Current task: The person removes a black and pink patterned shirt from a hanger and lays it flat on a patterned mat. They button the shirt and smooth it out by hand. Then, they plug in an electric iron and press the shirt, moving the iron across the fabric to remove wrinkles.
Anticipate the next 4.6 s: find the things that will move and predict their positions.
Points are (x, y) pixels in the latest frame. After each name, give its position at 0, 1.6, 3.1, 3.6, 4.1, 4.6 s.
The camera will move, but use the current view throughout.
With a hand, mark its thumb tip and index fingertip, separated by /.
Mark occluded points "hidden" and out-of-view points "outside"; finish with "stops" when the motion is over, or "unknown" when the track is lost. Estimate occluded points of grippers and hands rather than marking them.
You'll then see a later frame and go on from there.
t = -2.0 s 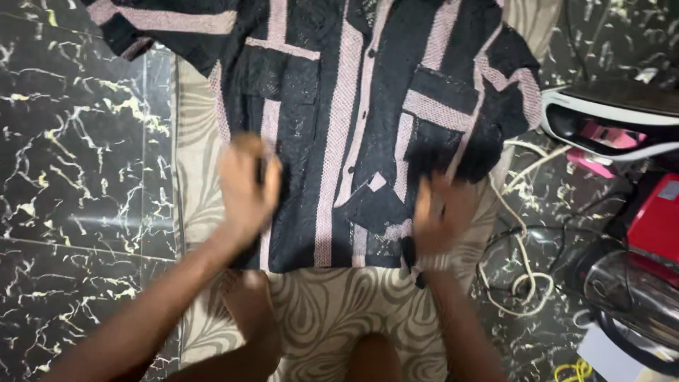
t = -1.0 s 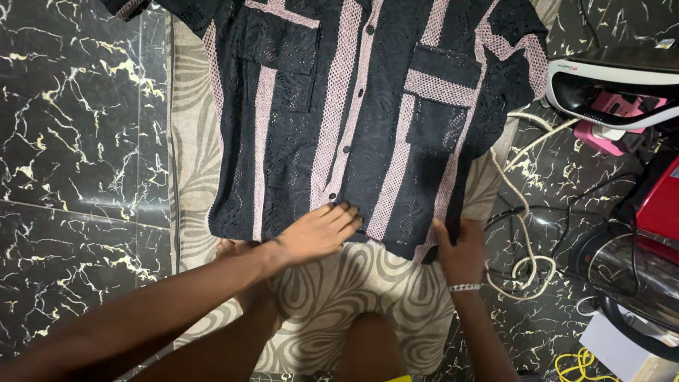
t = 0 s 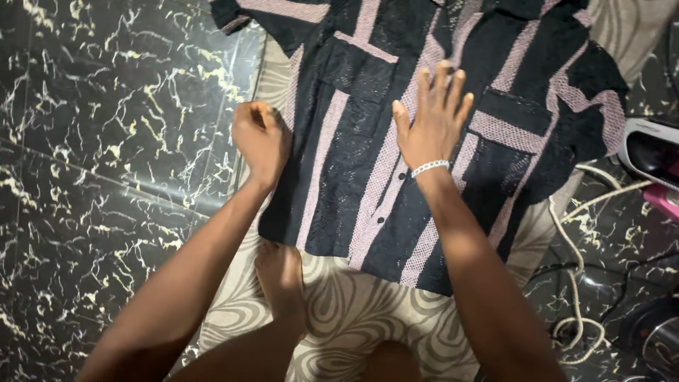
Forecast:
black and pink striped shirt: (408, 133) (420, 57) (468, 67) stops
black and white electric iron: (654, 151) (654, 151) (654, 151) (654, 151) outside outside
left hand: (272, 107)/(269, 110) (281, 156)/(277, 159) (384, 116)/(374, 66) (393, 104)/(380, 57) (390, 109)/(377, 63) (372, 118)/(359, 74)
right hand: (398, 105)/(426, 71) outside (392, 119)/(421, 83) outside outside outside

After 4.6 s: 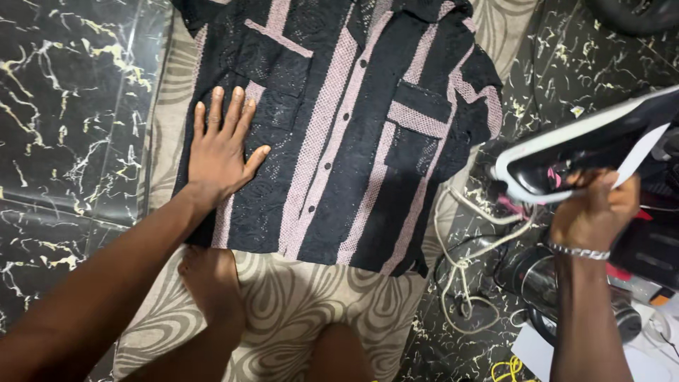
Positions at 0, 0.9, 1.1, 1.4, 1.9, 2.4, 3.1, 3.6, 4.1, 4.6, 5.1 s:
black and white electric iron: (584, 151) (566, 93) (583, 79) (596, 76) (600, 95) (584, 123) (615, 99) stops
pink power strip: (520, 199) (520, 199) (520, 199) (520, 199) (520, 199) (520, 199) (520, 199) (625, 234) (622, 221) (612, 215) (636, 221)
left hand: (267, 147)/(250, 99) (268, 140)/(251, 91) (266, 139)/(248, 92) (268, 136)/(251, 89) (272, 132)/(256, 81) (269, 133)/(255, 80) (349, 181)/(365, 149) (345, 227)/(381, 203) (345, 214)/(386, 195) (344, 207)/(386, 191) (344, 205)/(388, 189)
right hand: (603, 176)/(598, 186) (572, 111)/(587, 106) (566, 110)/(596, 95) (573, 105)/(593, 102) (559, 124)/(588, 124) (562, 136)/(567, 138) (507, 202)/(521, 197) (518, 196)/(549, 183) (521, 190)/(539, 178) (521, 187)/(542, 174) (529, 191)/(556, 174)

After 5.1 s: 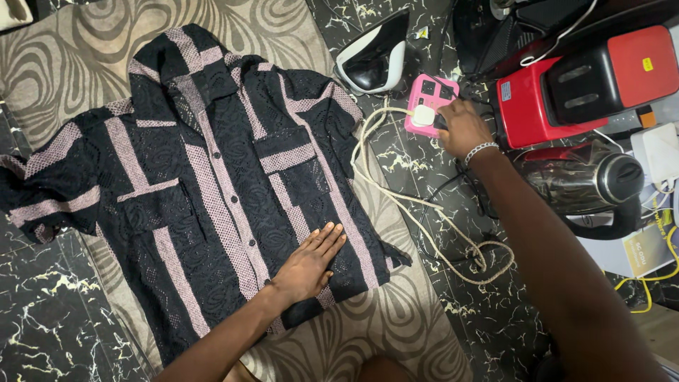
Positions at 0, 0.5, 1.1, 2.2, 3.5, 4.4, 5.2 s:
pink power strip: (432, 105) (439, 103) (438, 101) (434, 100) (435, 96) (430, 100) (407, 88)
left hand: (327, 275)/(342, 235) (325, 271)/(340, 232) (321, 268)/(339, 232) (313, 272)/(338, 232) (316, 274)/(342, 229) (313, 274)/(337, 231) (324, 278)/(343, 234)
right hand: (441, 134)/(439, 108) (457, 134)/(446, 107) (458, 136)/(452, 110) (448, 126)/(445, 103) (446, 116)/(444, 103) (445, 118)/(441, 98) (371, 67)/(375, 64)

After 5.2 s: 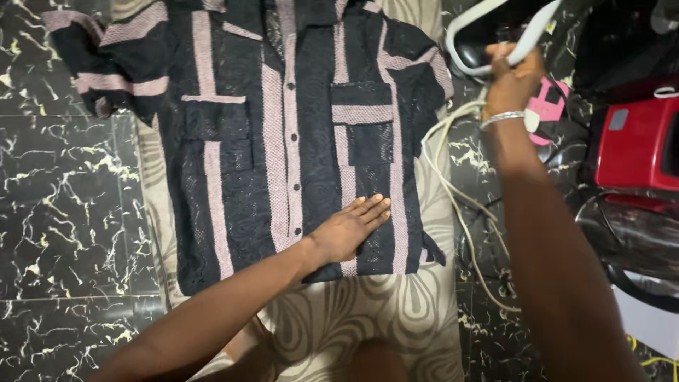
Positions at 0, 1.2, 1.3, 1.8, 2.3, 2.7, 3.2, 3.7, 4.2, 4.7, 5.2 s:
black and pink striped shirt: (289, 140) (289, 140) (289, 140) (289, 140) (261, 140) (238, 143) (216, 136) (107, 175) stops
black and white electric iron: (501, 34) (331, 189) (305, 195) (226, 216) (215, 221) (201, 230) (217, 242) (201, 208) (213, 142) (213, 163) (197, 156)
left hand: (351, 243)/(389, 210) (227, 187)/(215, 168) (209, 195)/(193, 178) (164, 224)/(165, 228) (174, 232)/(174, 235) (198, 258)/(188, 275) (197, 278)/(197, 275) (136, 239)/(113, 226) (219, 214)/(178, 197) (221, 215)/(179, 198) (186, 202)/(157, 194)
right hand: (498, 47)/(505, 46) (315, 199)/(320, 210) (285, 199)/(293, 206) (194, 213)/(219, 224) (175, 226)/(208, 228) (163, 240)/(192, 235) (176, 255)/(207, 248) (168, 212)/(204, 213) (183, 150)/(212, 134) (187, 170)/(219, 160) (173, 131)/(197, 147)

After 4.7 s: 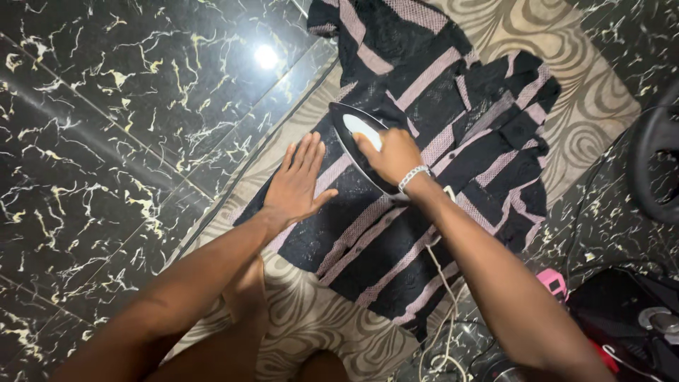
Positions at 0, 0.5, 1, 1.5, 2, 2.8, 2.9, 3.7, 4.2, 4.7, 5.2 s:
black and pink striped shirt: (408, 180) (408, 180) (425, 155) (422, 182) stops
black and white electric iron: (369, 146) (401, 164) (430, 145) (444, 111) (435, 132) stops
pink power strip: (553, 284) (553, 284) (553, 284) (553, 284) (553, 284) (558, 300) (551, 293) (525, 300) (533, 304) stops
left hand: (337, 190)/(319, 141) (332, 161)/(315, 125) (391, 103)/(378, 97) (373, 114)/(367, 96) (371, 153)/(380, 126) (362, 151)/(366, 115) (357, 151)/(361, 114) (357, 153)/(359, 118) stops
right hand: (357, 139)/(377, 151) (418, 140)/(413, 163) (456, 110)/(447, 140) (468, 74)/(457, 101) (550, 263)/(548, 259) (539, 314)/(552, 294) (534, 306)/(546, 286) (505, 302)/(521, 289) (517, 315)/(530, 301) (521, 319)/(532, 303) (515, 309)/(529, 296)

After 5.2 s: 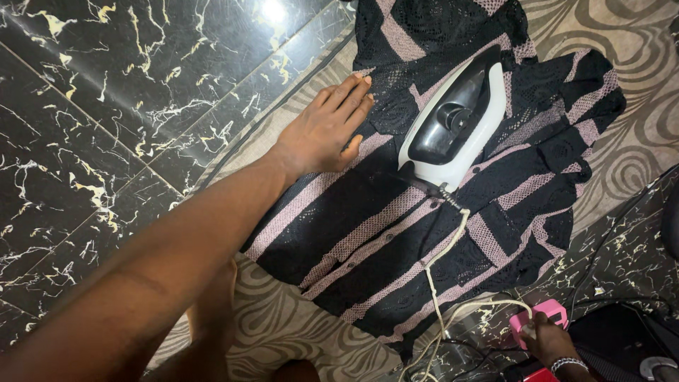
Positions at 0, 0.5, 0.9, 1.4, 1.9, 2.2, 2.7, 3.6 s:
black and pink striped shirt: (433, 189) (433, 189) (433, 189) (433, 189) (433, 189) (433, 189) (399, 192) (433, 163)
black and white electric iron: (454, 122) (454, 122) (454, 122) (453, 106) (466, 123) (429, 111) (430, 88) (485, 51)
pink power strip: (538, 323) (542, 316) (560, 308) (556, 319) (556, 319) (556, 319) (556, 319) hidden
left hand: (356, 140)/(367, 97) (357, 137)/(365, 94) (358, 130)/(364, 87) (359, 136)/(366, 93) (355, 131)/(361, 88) (357, 128)/(362, 90) (347, 5)/(317, 16) (319, 49)/(325, 45)
right hand: (514, 325)/(530, 312) (518, 318)/(534, 307) (543, 312)/(571, 301) (470, 98)/(475, 96) (498, 127)/(488, 122) (454, 101)/(447, 115) (452, 71)/(456, 81) (529, 11)/(514, 28)

